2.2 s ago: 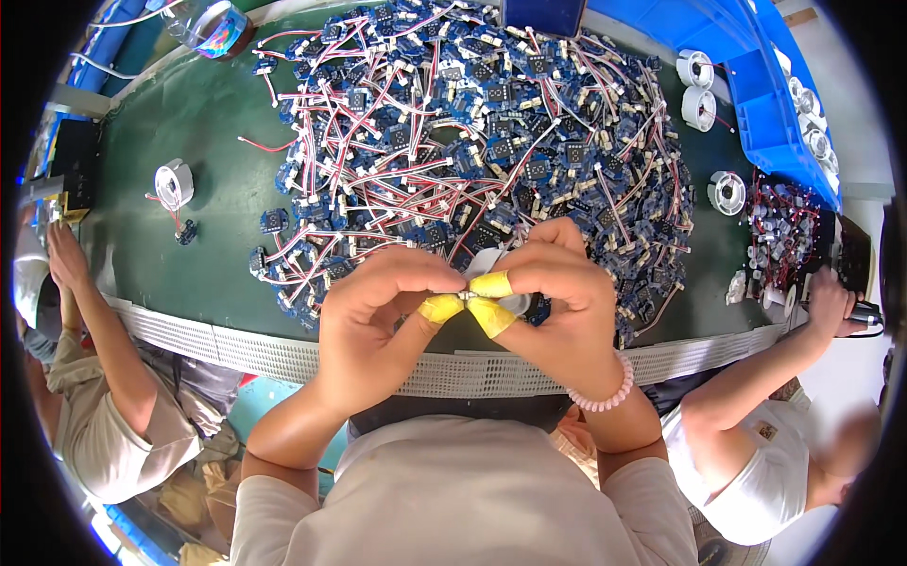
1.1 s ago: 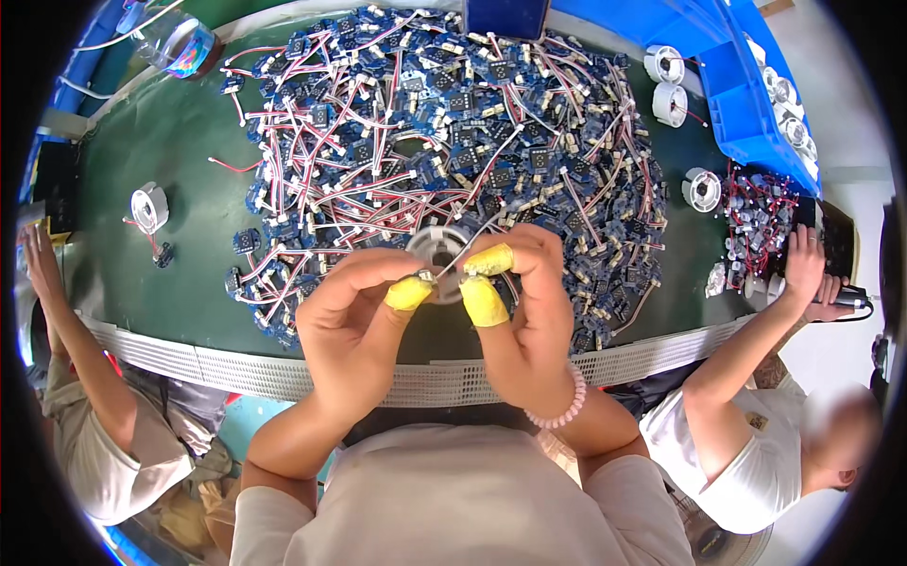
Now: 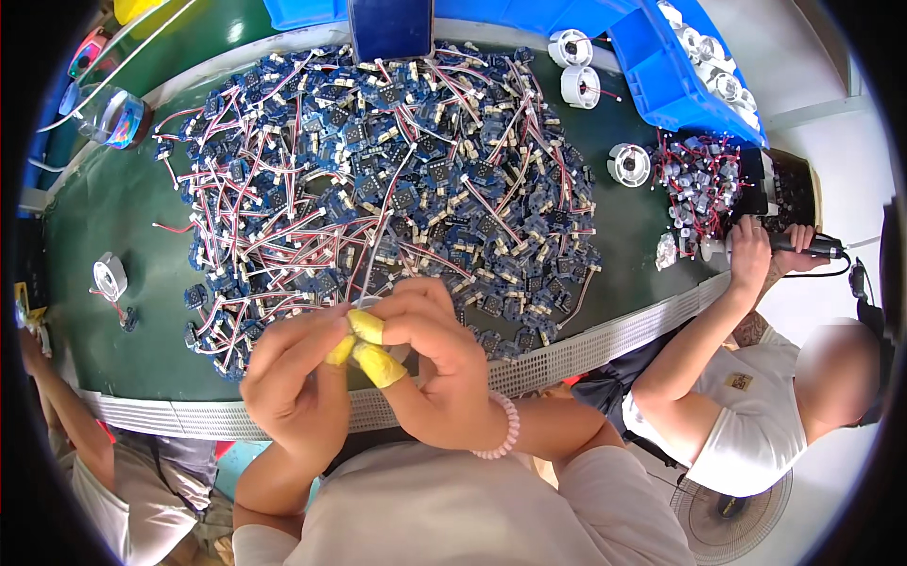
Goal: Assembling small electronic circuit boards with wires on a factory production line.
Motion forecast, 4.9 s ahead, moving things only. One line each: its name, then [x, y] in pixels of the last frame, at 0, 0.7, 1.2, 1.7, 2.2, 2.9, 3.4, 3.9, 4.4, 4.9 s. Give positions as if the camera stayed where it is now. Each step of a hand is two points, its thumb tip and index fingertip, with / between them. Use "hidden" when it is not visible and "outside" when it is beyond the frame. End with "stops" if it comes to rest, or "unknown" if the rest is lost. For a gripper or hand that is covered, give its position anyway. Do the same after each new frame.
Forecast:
white round plastic housing: [368, 310] [104, 264] stops
white round plastic housing: [580, 86] [580, 86] [599, 101] [406, 290] [404, 311] [370, 339] [373, 335] [372, 337] [366, 316] [374, 323]
small blue circuit board: [350, 331] [129, 221] stops
small blue circuit board: hidden hidden hidden [356, 310] [358, 331] [325, 316] [331, 319] [335, 317] [336, 300] [357, 303]
red and white connector wire: [371, 266] [113, 223] stops
left hand: [333, 336]/[340, 320] [194, 284]/[180, 242] [320, 223]/[329, 185] [342, 323]/[355, 294] [340, 353]/[356, 327] [324, 332]/[321, 305] [331, 335]/[331, 301] [338, 335]/[337, 300] [336, 322]/[330, 288] [348, 316]/[352, 287]
right hand: [370, 351]/[372, 328] [613, 88]/[619, 82] [638, 82]/[631, 72] [390, 320]/[381, 294] [381, 351]/[373, 328] [404, 254]/[404, 243] [395, 251]/[400, 238] [402, 237]/[403, 230] [399, 278]/[380, 255] [389, 309]/[379, 292]

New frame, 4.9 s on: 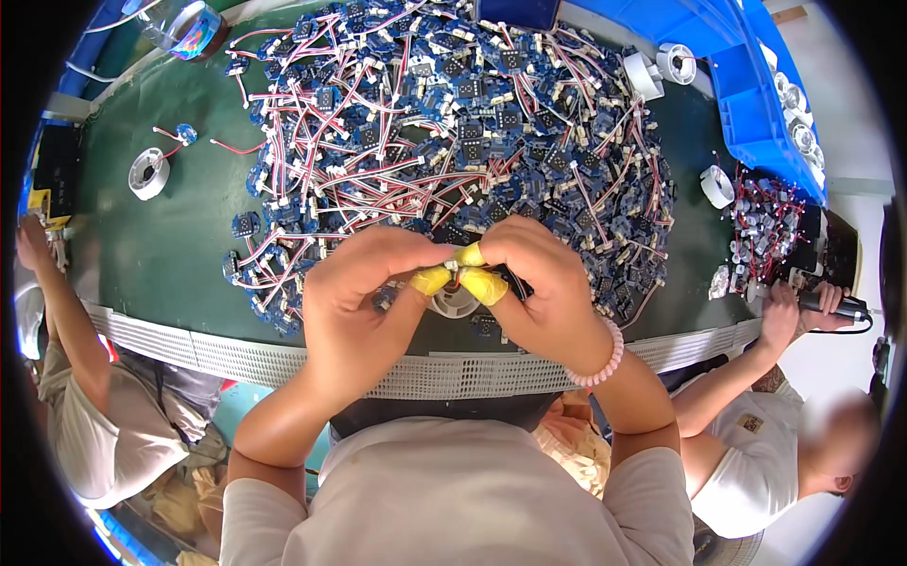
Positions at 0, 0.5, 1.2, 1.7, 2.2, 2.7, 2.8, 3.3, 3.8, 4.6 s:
white round plastic housing: [453, 290] [458, 336] [160, 169] [152, 184] [141, 202] stops
white round plastic housing: [676, 64] [676, 64] [684, 67] [580, 238] [497, 246] [472, 264] [470, 277] [464, 286] [450, 285] [446, 292]
small blue circuit board: [448, 266] [432, 323] hidden hidden [133, 235] stops
small blue circuit board: hidden hidden hidden hidden [438, 248] [440, 278] [442, 275] [429, 256] [417, 258] [399, 272]
red and white connector wire: hidden hidden hidden hidden hidden hidden hidden hidden [641, 192] [455, 167]
left hand: [426, 278]/[444, 248] [411, 326]/[434, 307] [143, 176]/[131, 156] [460, 170]/[466, 139] [416, 265]/[425, 220] [406, 286]/[435, 263] [412, 291]/[438, 267] [416, 269]/[423, 244] [403, 271]/[413, 242] [392, 294]/[401, 252]
right hand: [472, 279]/[469, 259] [463, 323]/[464, 316] [709, 57]/[712, 56] [620, 199]/[632, 171] [493, 272]/[491, 247] [474, 296]/[466, 270] [466, 295]/[465, 271] [577, 189]/[588, 169] [678, 155]/[666, 142] [497, 200]/[484, 180]

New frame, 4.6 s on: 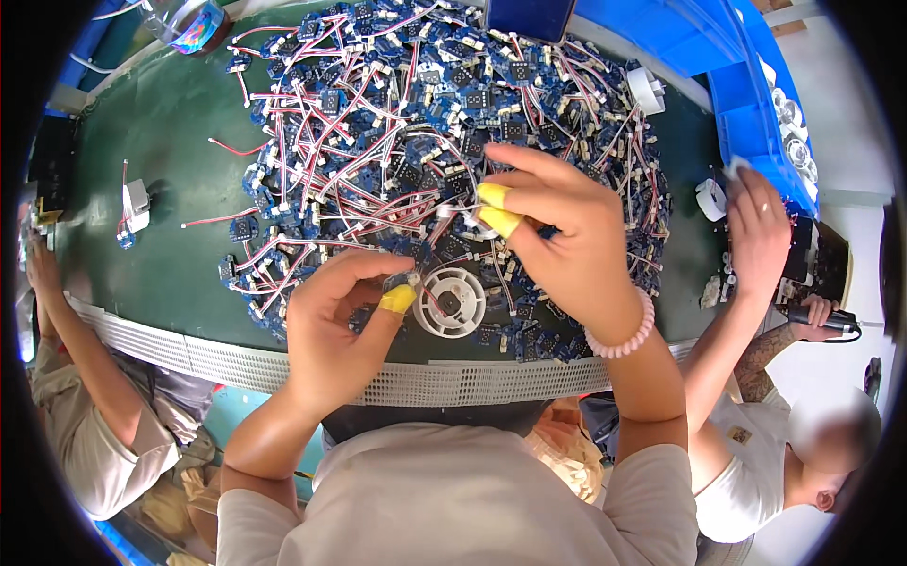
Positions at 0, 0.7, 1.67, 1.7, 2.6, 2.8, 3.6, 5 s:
white round plastic housing: [451, 301] [466, 297] [460, 294] [460, 294] [167, 217] [166, 166] stops
white round plastic housing: hidden [684, 112] [684, 112] [684, 112] [676, 102] [658, 89] [520, 276] [511, 329]
small blue circuit board: [405, 282] [449, 267] [454, 273] [453, 274] [120, 218] [128, 217] [168, 211] [168, 211]
red and white connector wire: [461, 177] [473, 214] [505, 289] [505, 290] hidden hidden [137, 198] [137, 198]
left hand: [395, 302]/[406, 261] [440, 285]/[453, 250] [441, 289]/[457, 261] [441, 290]/[458, 263] [126, 224]/[120, 200] [146, 186]/[131, 143] [373, 195]/[399, 164] [439, 295]/[461, 272]
right hand: [502, 211]/[490, 191] [484, 282]/[486, 260] [475, 293]/[477, 274] [475, 295]/[478, 274] [695, 91]/[701, 92] [677, 76]/[685, 73] [516, 278]/[523, 248] [488, 311]/[492, 298]

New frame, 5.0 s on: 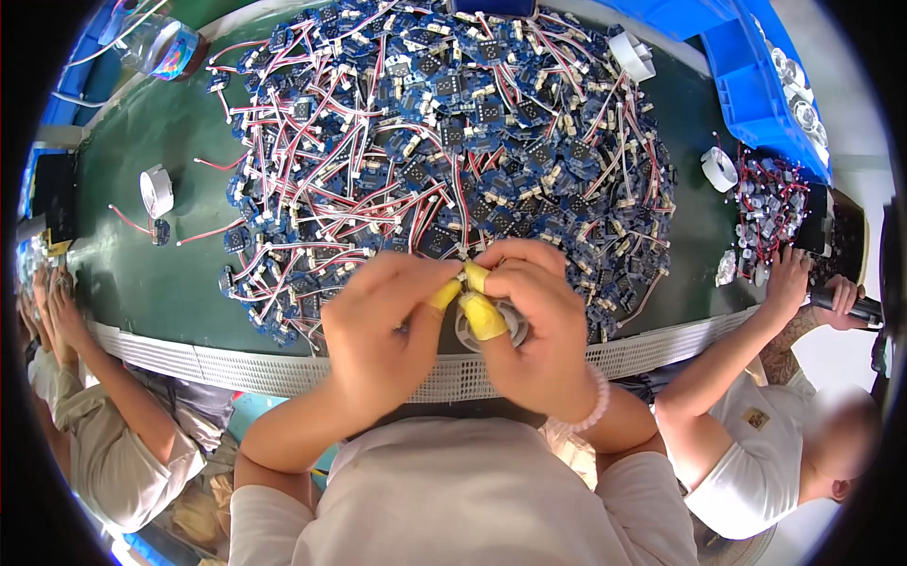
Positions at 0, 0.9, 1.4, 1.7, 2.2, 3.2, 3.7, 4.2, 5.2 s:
white round plastic housing: [490, 323] [429, 275] [377, 271] [333, 235] [435, 249] [439, 251] [440, 250] [435, 250] [452, 274]
small blue circuit board: [459, 277] [365, 263] [322, 282] [288, 258] [395, 280] [394, 272] [396, 271] [401, 285] [381, 304]
left hand: [427, 290]/[445, 265] [360, 273]/[371, 238] [318, 287]/[322, 241] [301, 262]/[302, 212] [428, 297]/[416, 251] [412, 287]/[411, 250] [412, 291]/[401, 247] [404, 303]/[412, 264] [368, 310]/[366, 278]
right hand: [476, 304]/[478, 290] [486, 228]/[474, 213] [470, 240]/[455, 227] [482, 230]/[466, 214] [461, 288]/[456, 263] [461, 299]/[455, 284] [451, 294]/[455, 273] [448, 297]/[453, 280] [470, 279]/[484, 234]

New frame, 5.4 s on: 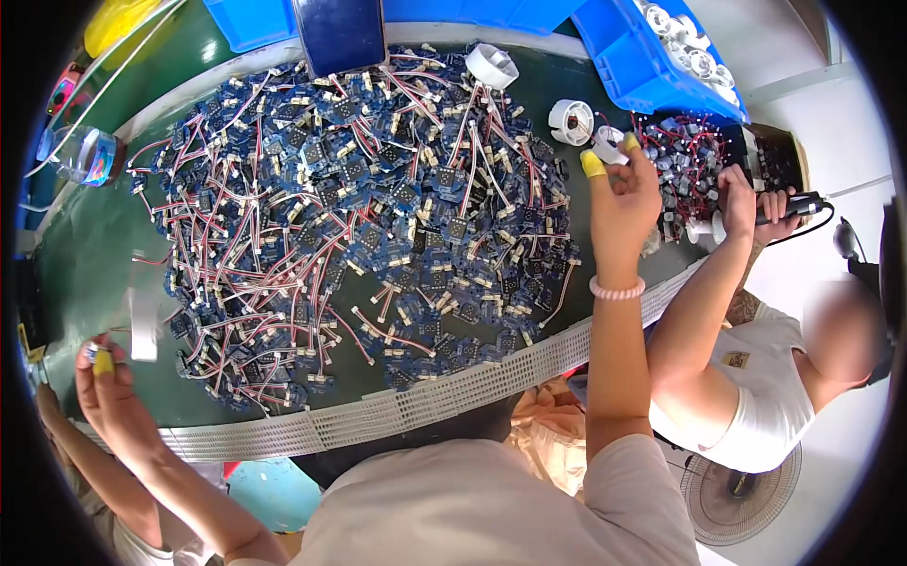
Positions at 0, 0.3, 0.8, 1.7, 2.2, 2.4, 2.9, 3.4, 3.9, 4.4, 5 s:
white round plastic housing: [143, 325] [80, 334] stops
white round plastic housing: [571, 122] [579, 124] [437, 252] [343, 311] [355, 301] [362, 317] [359, 316] [381, 339] [360, 328] [354, 332] [347, 332]
small blue circuit board: [96, 350] [94, 358] [90, 372] stops
small blue circuit board: hidden hidden hidden [318, 320] [320, 327] [324, 341] [327, 344] [335, 352] [309, 344] stops
left hand: [98, 361]/[92, 338] [102, 316]/[73, 296] [330, 293]/[333, 262] [304, 332]/[303, 303] [306, 340]/[307, 313] [317, 351]/[318, 326] [315, 350]/[322, 336] [327, 357]/[329, 342] [314, 356]/[304, 333] [302, 357]/[297, 331] [305, 350]/[300, 327]
right hand: [589, 160]/[622, 140] [602, 147]/[604, 139] [535, 227]/[510, 217] [363, 319]/[354, 297] [345, 333]/[337, 323] [355, 347]/[344, 337] [351, 350]/[337, 340] [390, 298]/[379, 271] [521, 79]/[516, 58] [460, 86]/[468, 51] [484, 135]/[482, 99]

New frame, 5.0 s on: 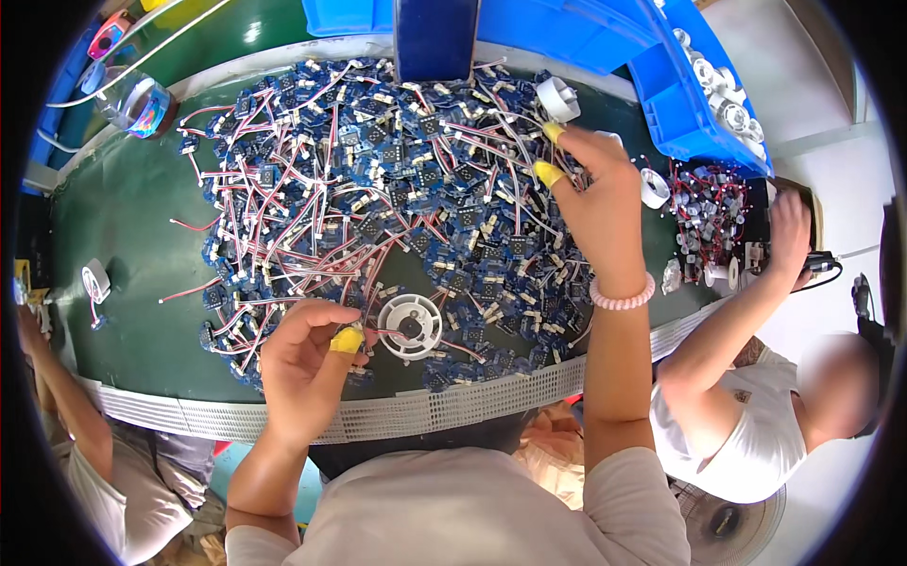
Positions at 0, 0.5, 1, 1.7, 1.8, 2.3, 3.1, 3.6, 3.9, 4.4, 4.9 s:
white round plastic housing: [410, 325] [413, 329] [392, 315] [395, 339] [401, 360] [174, 265] [100, 319] stops
white round plastic housing: [607, 143] [607, 143] [607, 143] [607, 143] [607, 143] [607, 143] [606, 148] [425, 300] [432, 291] [394, 313] [399, 280]
small blue circuit board: [353, 330] [350, 331] [362, 291] [363, 338] [367, 361] [118, 308] hidden hidden hidden hidden hidden
small blue circuit board: hidden hidden hidden hidden hidden hidden hidden [353, 263] [361, 281] [374, 293] [356, 273]
left hand: [352, 337]/[353, 315] [347, 341]/[347, 320] [359, 311]/[357, 274] [353, 342]/[352, 327] [356, 361]/[359, 347] [120, 310]/[114, 295] [365, 235]/[378, 225] [345, 281]/[353, 247] [353, 295]/[361, 264] [355, 307]/[367, 287] [357, 282]/[353, 256]
right hand: [551, 163]/[556, 131] [459, 142]/[457, 133] [402, 300]/[390, 282] [392, 336]/[384, 322] [398, 353]/[391, 343] [647, 176]/[661, 163] [619, 156]/[622, 145] [431, 282]/[431, 257] [394, 298]/[391, 275] [393, 324]/[402, 309] [479, 150]/[472, 133]

